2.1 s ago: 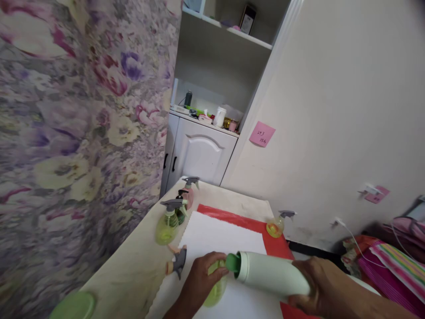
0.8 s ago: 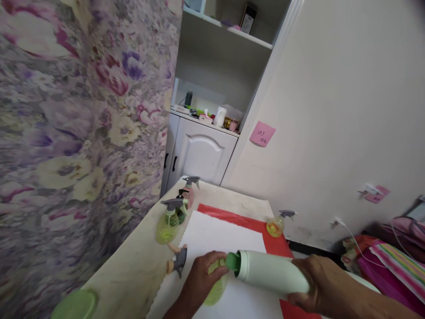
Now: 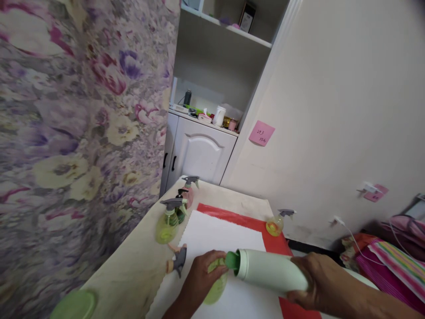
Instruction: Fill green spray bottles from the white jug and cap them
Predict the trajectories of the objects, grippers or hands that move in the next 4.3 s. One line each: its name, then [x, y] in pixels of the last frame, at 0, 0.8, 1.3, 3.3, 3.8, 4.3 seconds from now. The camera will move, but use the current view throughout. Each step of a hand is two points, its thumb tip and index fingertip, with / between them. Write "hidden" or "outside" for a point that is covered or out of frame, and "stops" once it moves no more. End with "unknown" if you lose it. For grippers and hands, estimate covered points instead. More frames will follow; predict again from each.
white detergent jug with green spout: [273, 273] [273, 273] [273, 275] [234, 222] stops
light green spray bottle: [214, 283] [215, 283] [214, 283] [216, 279] [226, 294] [236, 308]
left hand: [226, 268]/[230, 260] [225, 267]/[229, 260] [226, 266]/[229, 259] [220, 270]/[225, 258] [196, 253]/[202, 251] [167, 265]/[172, 264]
right hand: [294, 295]/[293, 287] [294, 294]/[293, 287] [294, 298]/[292, 291] [211, 290]/[218, 260] unknown

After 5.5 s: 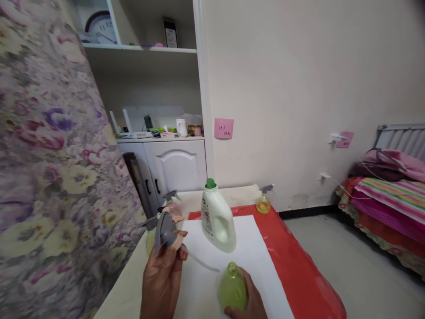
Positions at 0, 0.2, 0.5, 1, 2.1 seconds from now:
grey trigger spray head with tube: [166, 234] [180, 233] [205, 234] [232, 252] [230, 256]
left hand: [176, 243]/[175, 231] [188, 242]/[185, 229] [212, 243]/[210, 236] [234, 266]/[232, 255] [235, 270]/[231, 257]

